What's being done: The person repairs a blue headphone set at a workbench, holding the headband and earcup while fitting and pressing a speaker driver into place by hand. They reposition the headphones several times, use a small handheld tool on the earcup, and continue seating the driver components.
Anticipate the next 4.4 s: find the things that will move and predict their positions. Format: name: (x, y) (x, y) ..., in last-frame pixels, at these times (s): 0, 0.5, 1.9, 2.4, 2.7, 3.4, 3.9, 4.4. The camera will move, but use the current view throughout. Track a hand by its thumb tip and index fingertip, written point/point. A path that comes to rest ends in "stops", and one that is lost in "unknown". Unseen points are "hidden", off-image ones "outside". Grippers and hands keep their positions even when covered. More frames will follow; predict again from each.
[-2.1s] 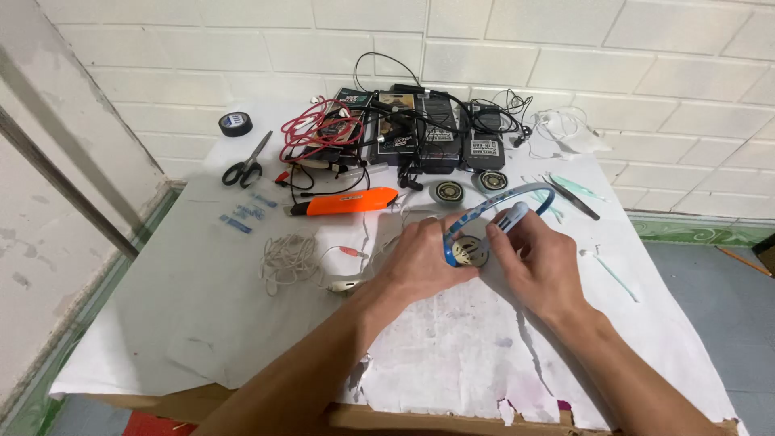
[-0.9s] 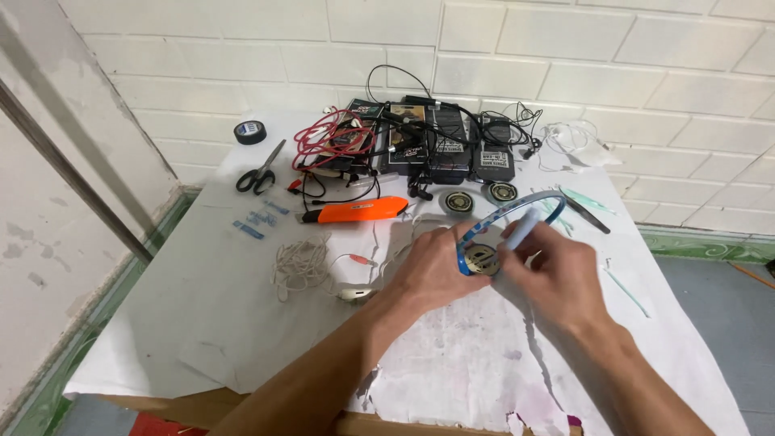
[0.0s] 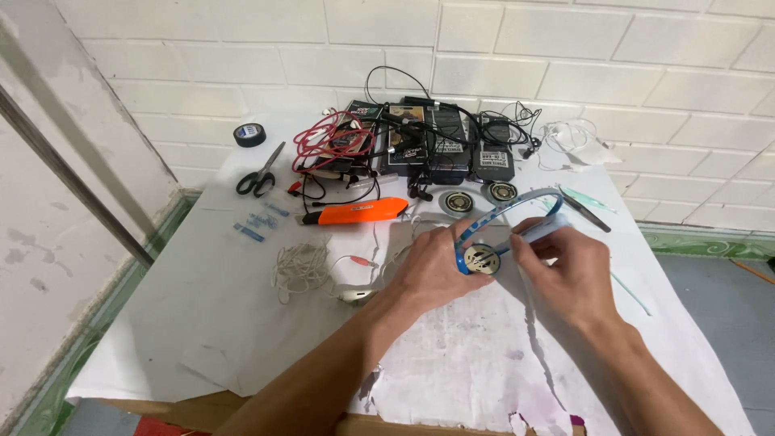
left hand: (489, 279)/(484, 225) (488, 278)/(483, 219) (488, 288)/(484, 209) (492, 291)/(485, 209) (493, 287)/(488, 215) (493, 285)/(487, 216) (492, 284)/(485, 218) (487, 287)/(479, 214)
right hand: (515, 243)/(519, 234) (501, 262)/(499, 245) (505, 265)/(507, 251) (514, 245)/(506, 238) (513, 249)/(517, 238) (521, 238)/(521, 235) stops

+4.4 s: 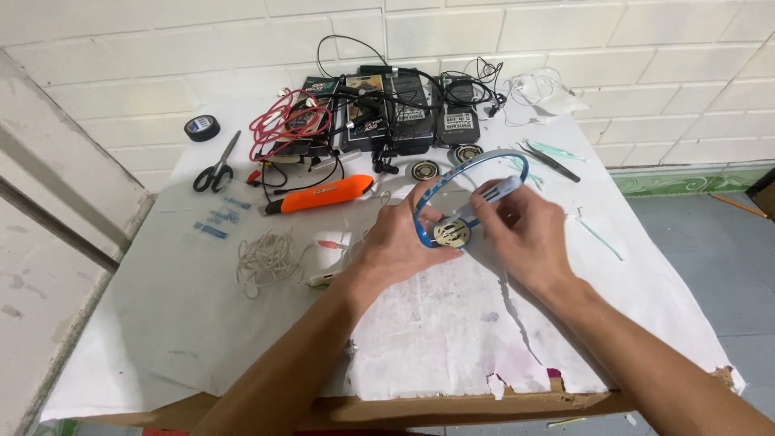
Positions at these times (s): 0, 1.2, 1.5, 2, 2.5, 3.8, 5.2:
light blue handheld tool: (487, 200) (500, 202) (502, 203) (500, 201) (497, 205) (488, 208) (505, 201)
right hand: (481, 205)/(482, 202) (489, 201)/(489, 204) (490, 204)/(490, 207) (490, 210)/(488, 205) (487, 204)/(486, 208) (480, 203)/(479, 206) (500, 197)/(500, 200)

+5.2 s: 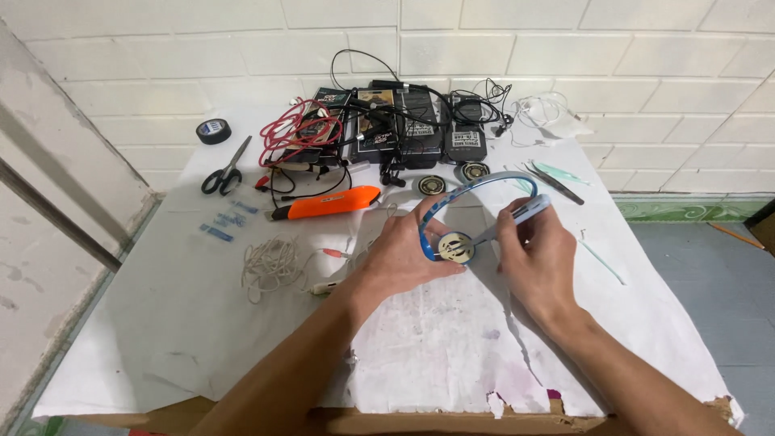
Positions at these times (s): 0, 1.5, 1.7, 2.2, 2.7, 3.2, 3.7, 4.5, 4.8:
blue headphones: (467, 218) (470, 219) (473, 220) (469, 219) (473, 222) (472, 221) (470, 221) (476, 218) (483, 222)
light blue handheld tool: (511, 219) (508, 223) (503, 229) (524, 225) (507, 234) (505, 236) (509, 233) (530, 226) (532, 228)
left hand: (460, 269)/(449, 198) (458, 275)/(451, 200) (460, 272)/(450, 200) (459, 269)/(455, 201) (459, 273)/(453, 201) (460, 274)/(453, 204) (462, 271)/(456, 216) (462, 273)/(465, 197) (474, 268)/(471, 200)
right hand: (507, 215)/(506, 218) (499, 221)/(499, 226) (492, 226)/(496, 228) (523, 222)/(522, 220) (502, 227)/(501, 233) (499, 229)/(498, 233) (503, 232)/(503, 232) (528, 221)/(526, 228) (529, 224)/(529, 228)

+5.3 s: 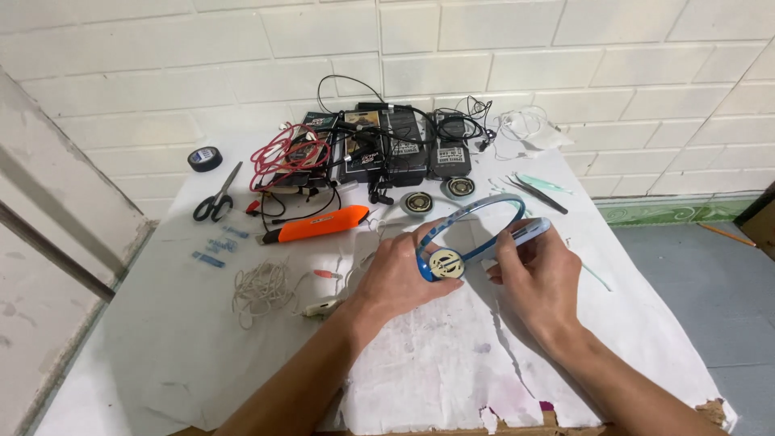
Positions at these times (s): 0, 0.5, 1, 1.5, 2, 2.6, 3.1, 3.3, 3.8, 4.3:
blue headphones: (461, 237) (459, 232) (459, 233) (461, 237) (460, 236) (461, 237) (462, 239) (460, 237) (459, 236) (440, 237)
light blue handheld tool: (509, 241) (487, 244) (479, 246) (504, 248) (507, 244) (503, 246) (497, 249) (508, 241) (500, 251) (552, 335)
left hand: (457, 279)/(445, 219) (455, 282)/(444, 220) (456, 286)/(448, 219) (453, 286)/(446, 221) (452, 284)/(444, 222) (452, 284)/(446, 220) (452, 286)/(446, 221) (454, 285)/(449, 222) (453, 286)/(447, 219) (449, 283)/(410, 233)
right hand: (505, 239)/(506, 239) (478, 242)/(482, 242) (477, 248)/(472, 245) (497, 244)/(494, 247) (504, 237)/(502, 239) (504, 233)/(501, 246) (488, 246)/(487, 253) (506, 233)/(505, 237) (493, 242)/(494, 251) (541, 310)/(536, 338)

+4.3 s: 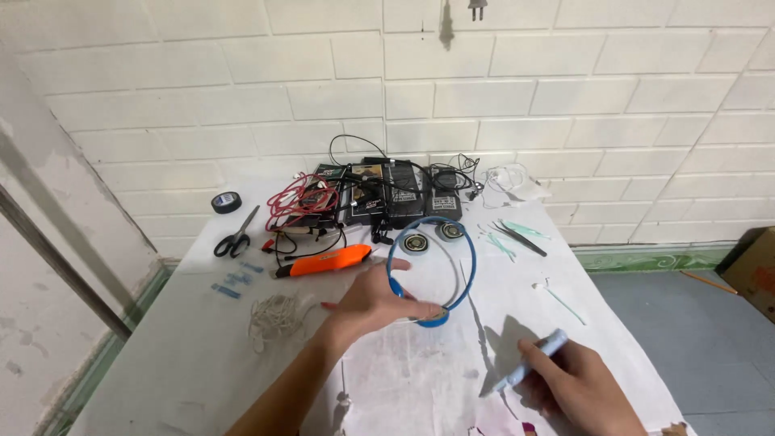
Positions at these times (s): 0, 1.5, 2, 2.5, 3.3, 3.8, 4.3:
blue headphones: (432, 272) (423, 306) (423, 306) (423, 306) (431, 309) (448, 346) (483, 369)
light blue handheld tool: (530, 361) (514, 367) (514, 367) (514, 367) (521, 380) (509, 398) (498, 402)

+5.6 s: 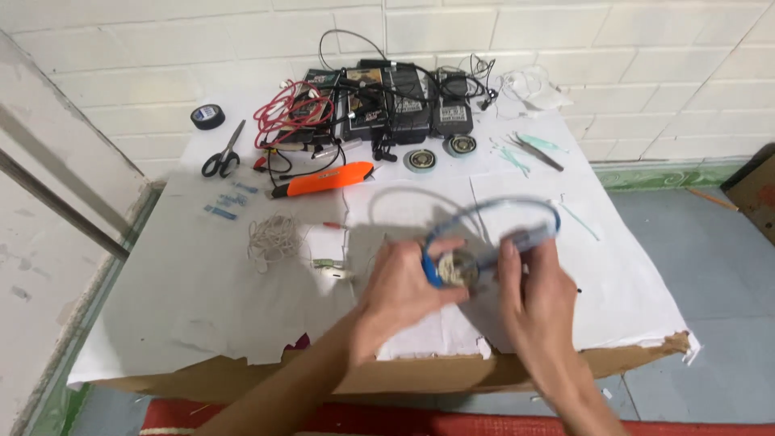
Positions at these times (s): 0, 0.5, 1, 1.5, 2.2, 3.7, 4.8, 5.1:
blue headphones: (482, 242) (450, 181) (453, 181) (452, 185) (453, 182) (467, 188) stops
light blue handheld tool: (516, 245) (459, 171) (463, 172) (481, 175) (479, 177) (476, 191) (481, 184) (487, 182)
left hand: (466, 294)/(460, 240) (451, 233)/(434, 192) (453, 235)/(438, 196) (443, 230)/(429, 199) (444, 229)/(428, 199) (452, 230)/(442, 189) (450, 227)/(438, 196) (450, 227)/(437, 195)
right hand: (507, 246)/(510, 253) (455, 170)/(469, 178) (457, 173)/(466, 180) (474, 181)/(477, 183) (470, 184)/(474, 184) (466, 194)/(465, 187) (473, 184)/(469, 182) (480, 181)/(477, 177)

